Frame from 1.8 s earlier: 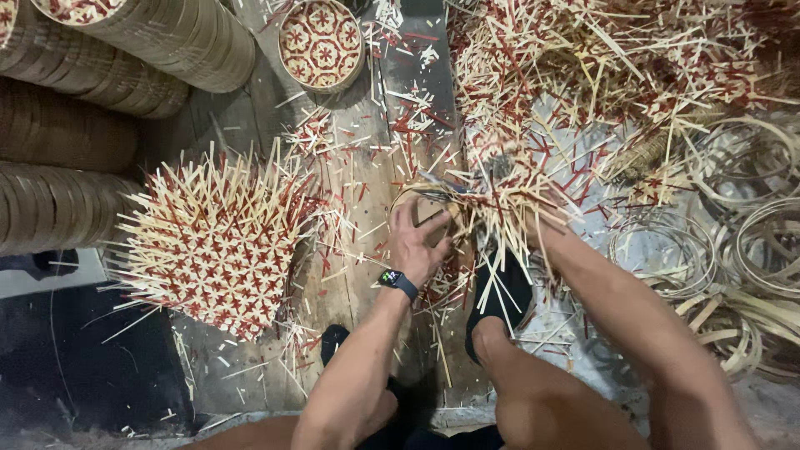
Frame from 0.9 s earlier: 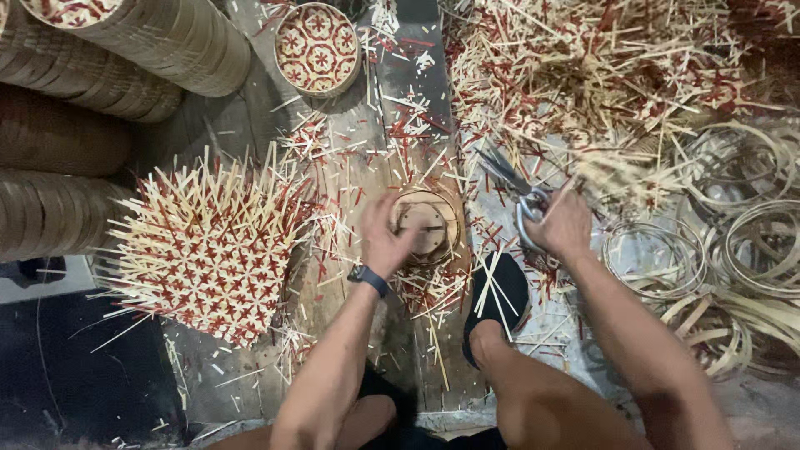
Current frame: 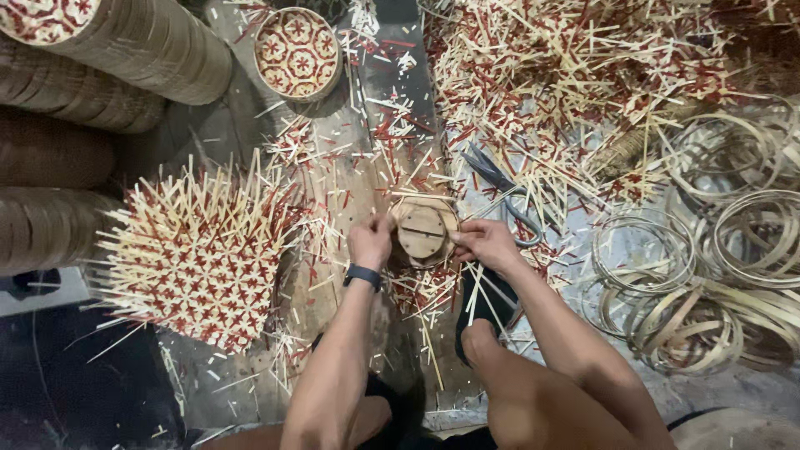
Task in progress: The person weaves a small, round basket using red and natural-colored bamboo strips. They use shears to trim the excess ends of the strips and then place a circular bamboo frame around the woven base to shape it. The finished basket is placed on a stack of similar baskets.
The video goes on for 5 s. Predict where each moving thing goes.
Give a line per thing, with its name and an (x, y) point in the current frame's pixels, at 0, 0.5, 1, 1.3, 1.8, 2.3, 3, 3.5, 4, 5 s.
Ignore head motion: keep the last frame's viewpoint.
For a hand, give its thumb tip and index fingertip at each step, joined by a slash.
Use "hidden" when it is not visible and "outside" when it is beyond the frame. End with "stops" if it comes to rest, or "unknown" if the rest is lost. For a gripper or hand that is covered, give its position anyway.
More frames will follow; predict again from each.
round wooden mold: (422, 230) (424, 224) (423, 220) (439, 223) (438, 223) (460, 246) (462, 259) (465, 268) (465, 267) (410, 229)
small round woven basket: (424, 228) (424, 226) (423, 223) (424, 223) (423, 216) (405, 212) (381, 158) (306, 58) (304, 58) (314, 49)
left hand: (390, 213)/(383, 211) (390, 231)/(392, 226) (409, 250)/(411, 249) (416, 248)/(407, 223) (413, 211)/(413, 200) (366, 228)/(364, 218) (361, 199)/(377, 186) (318, 117)/(323, 96) (316, 109)/(319, 87) (297, 132)/(289, 126)
right hand: (453, 233)/(455, 231) (458, 232)/(458, 236) (449, 239)/(453, 250) (431, 236)/(458, 210) (421, 246)/(449, 215) (471, 256)/(469, 243) (472, 272)/(472, 245) (476, 286)/(475, 253) (477, 283)/(476, 250) (492, 187)/(493, 183)

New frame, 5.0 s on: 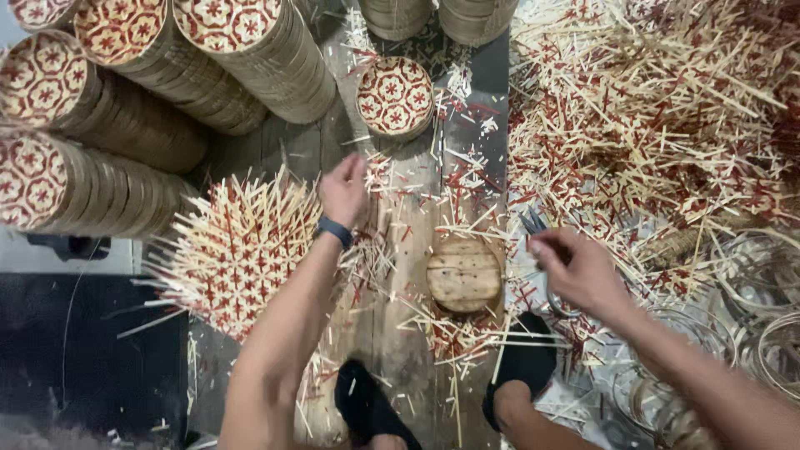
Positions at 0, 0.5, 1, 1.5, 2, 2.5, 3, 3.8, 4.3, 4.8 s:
small round woven basket: (395, 95) (404, 110) (408, 111) (395, 97) stops
red and natural woven mat: (240, 260) (240, 260) (240, 260) (240, 260) (267, 248) (393, 244) (463, 267) (453, 265) (471, 271) (471, 271)
thin bamboo ring: (684, 347) (684, 347) (684, 347) (684, 347) (684, 347) (684, 347) (684, 347) (684, 347) (667, 342) (639, 314)
left hand: (361, 162)/(353, 155) (366, 118)/(361, 112) (376, 121)/(371, 119) (344, 126)/(331, 114) (326, 289)/(278, 246) (407, 287)/(420, 268) (421, 274)/(397, 257) (395, 263)/(377, 254) (376, 244)/(334, 225) (572, 361)/(580, 274)
right hand: (540, 250)/(538, 246) (442, 107)/(453, 107) (452, 121)/(456, 119) (467, 134)/(469, 132) (550, 345)/(552, 336) (551, 289)/(517, 292) (494, 281)/(497, 272) (611, 336)/(632, 328) (595, 315)/(600, 315) (600, 338)/(595, 330)

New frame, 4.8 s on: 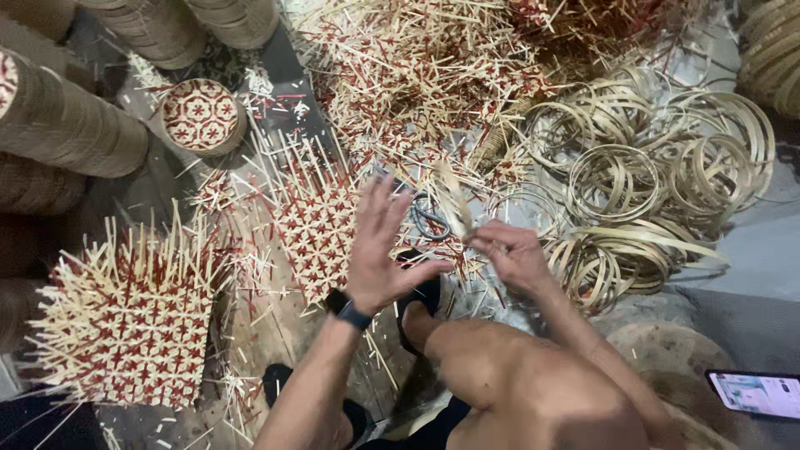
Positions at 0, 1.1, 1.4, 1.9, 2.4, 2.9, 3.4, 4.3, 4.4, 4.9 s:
red and natural woven mat: (322, 228) (322, 228) (322, 228) (330, 230) (324, 234) (321, 235) (328, 234) (327, 254) stops
thin bamboo ring: (455, 204) (409, 262) (408, 261) (495, 202) (523, 217) stops
bamboo rim ring: (616, 184) (616, 184) (616, 184) (616, 184) (616, 184) (599, 186) (585, 193) (331, 307) (318, 317) (320, 326)
left hand: (445, 269)/(407, 195) (432, 241)/(418, 212) (405, 254)/(362, 209) (362, 267)/(349, 242) (353, 284)/(344, 264) (340, 287)/(330, 270) (352, 280)/(344, 262) (208, 220)/(270, 249) (212, 220)/(263, 242) (198, 231)/(263, 271)
right hand: (477, 245)/(470, 240) (433, 257)/(424, 253) (430, 256)/(420, 248) (493, 168)/(491, 171) (540, 213)/(541, 208) (610, 172)/(625, 155) (578, 177)/(578, 172) (263, 271)/(269, 256) (260, 279)/(257, 257) (260, 279)/(271, 262)

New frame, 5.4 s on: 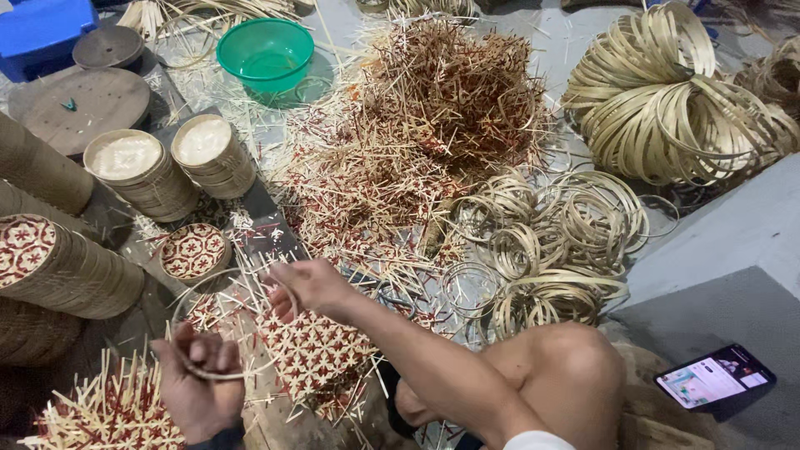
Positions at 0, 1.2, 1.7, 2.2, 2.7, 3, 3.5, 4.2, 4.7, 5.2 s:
bamboo rim ring: (228, 325) (292, 338) (297, 332) (323, 334) (319, 336) (318, 335) (321, 334) (316, 328) (327, 336) (327, 338)
left hand: (149, 344)/(182, 336) (263, 299)/(259, 319) (259, 319)/(269, 323) (303, 354)/(296, 347) (296, 358)/(288, 352) (294, 356)/(285, 351) (302, 352)/(295, 349) (320, 313)/(318, 305) (323, 316)/(321, 320) (324, 317)/(321, 323)
right hand: (271, 279)/(267, 289) (314, 272)/(341, 288) (335, 299)/(337, 299) (360, 317)/(361, 312) (355, 319)/(356, 314) (351, 319)/(355, 313) (357, 318)/(361, 311) (341, 365)/(350, 385) (349, 382)/(361, 399) (355, 323)/(358, 324)

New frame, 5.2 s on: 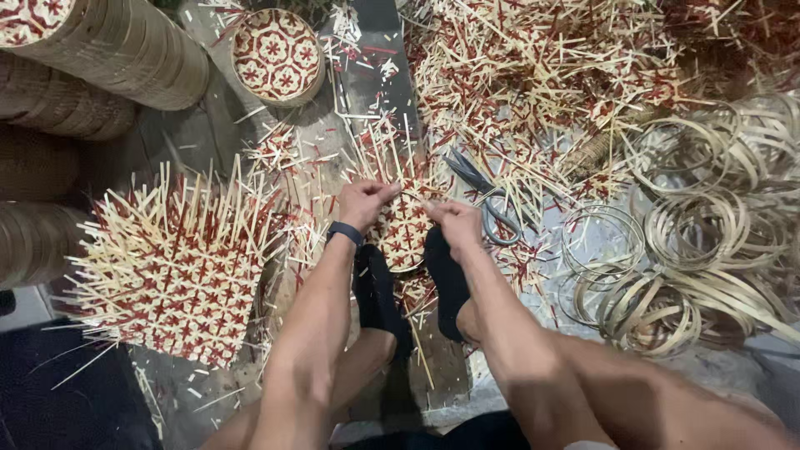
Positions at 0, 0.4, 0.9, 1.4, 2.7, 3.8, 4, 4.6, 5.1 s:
metal shears: (488, 198) (488, 198) (488, 198) (488, 198) (494, 246) (468, 214) (471, 209) (463, 210) (462, 196)
round wooden mold: hidden hidden hidden (402, 195) (391, 206) (405, 218) (404, 221) stops
red and natural woven mat: (402, 225) (402, 225) (391, 230) (408, 215) (389, 201) (403, 209) (401, 213) (405, 214) (406, 218)
bamboo rim ring: (404, 231) (398, 232) (393, 232) (401, 191) hidden hidden hidden hidden hidden
left hand: (397, 186)/(390, 189) (387, 178)/(366, 171) (363, 211)/(358, 216) (378, 188)/(360, 166) (406, 227)/(376, 187) (419, 239)/(391, 198) (413, 245)/(396, 200) (423, 230)/(385, 196) (420, 235)/(399, 194)
right hand: (428, 205)/(429, 206) (391, 171)/(390, 170) (367, 194)/(391, 197) (570, 126)/(583, 121) (491, 265)/(516, 255) (481, 218)/(494, 200) (490, 210)/(500, 196) (471, 207)/(481, 194) (474, 206)/(489, 195)

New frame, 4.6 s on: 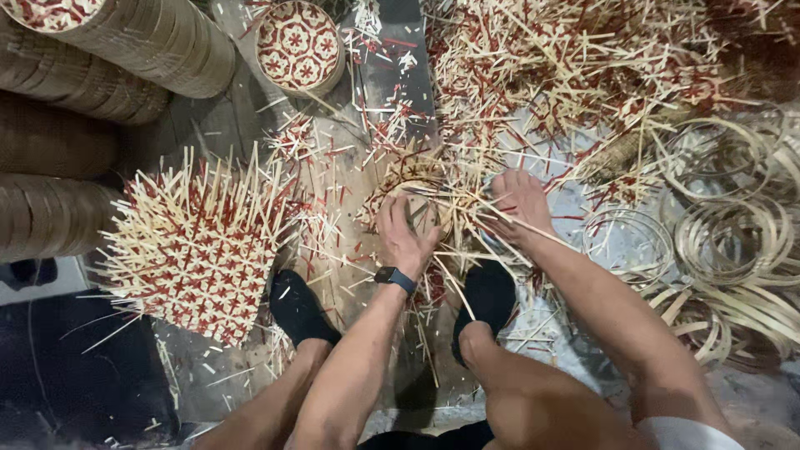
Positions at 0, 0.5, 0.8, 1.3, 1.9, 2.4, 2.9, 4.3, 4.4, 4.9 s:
metal shears: (481, 210) (481, 196) (468, 204) (464, 196) (462, 199) (469, 205) (471, 205) (526, 215) stops
round wooden mold: (419, 219) (414, 219) (415, 222) (416, 222) (415, 225) (415, 226) (414, 229) (405, 228) (405, 228) (424, 235)
red and natural woven mat: (419, 210) (419, 214) (421, 218) (421, 222) (420, 225) (417, 229) (414, 231) (406, 229) (406, 229) (425, 235)
bamboo rim ring: hidden hidden hidden hidden hidden hidden hidden (406, 229) (406, 229) (424, 235)
left hand: (438, 227)/(402, 191) (435, 233)/(416, 190) (431, 245)/(428, 203) (432, 239)/(413, 200) (431, 240)/(424, 208) (431, 245)/(415, 207) (429, 249)/(417, 206) (378, 155)/(380, 162) (380, 195)/(373, 190) (420, 192)/(408, 191)
right hand: (490, 207)/(502, 194) (493, 206)/(510, 196) (490, 211)/(506, 199) (495, 196)/(496, 184) (493, 206)/(500, 193) (484, 217)/(503, 192) (489, 210)/(505, 198) (485, 233)/(491, 226) (458, 229)/(462, 223) (448, 221)/(453, 221)

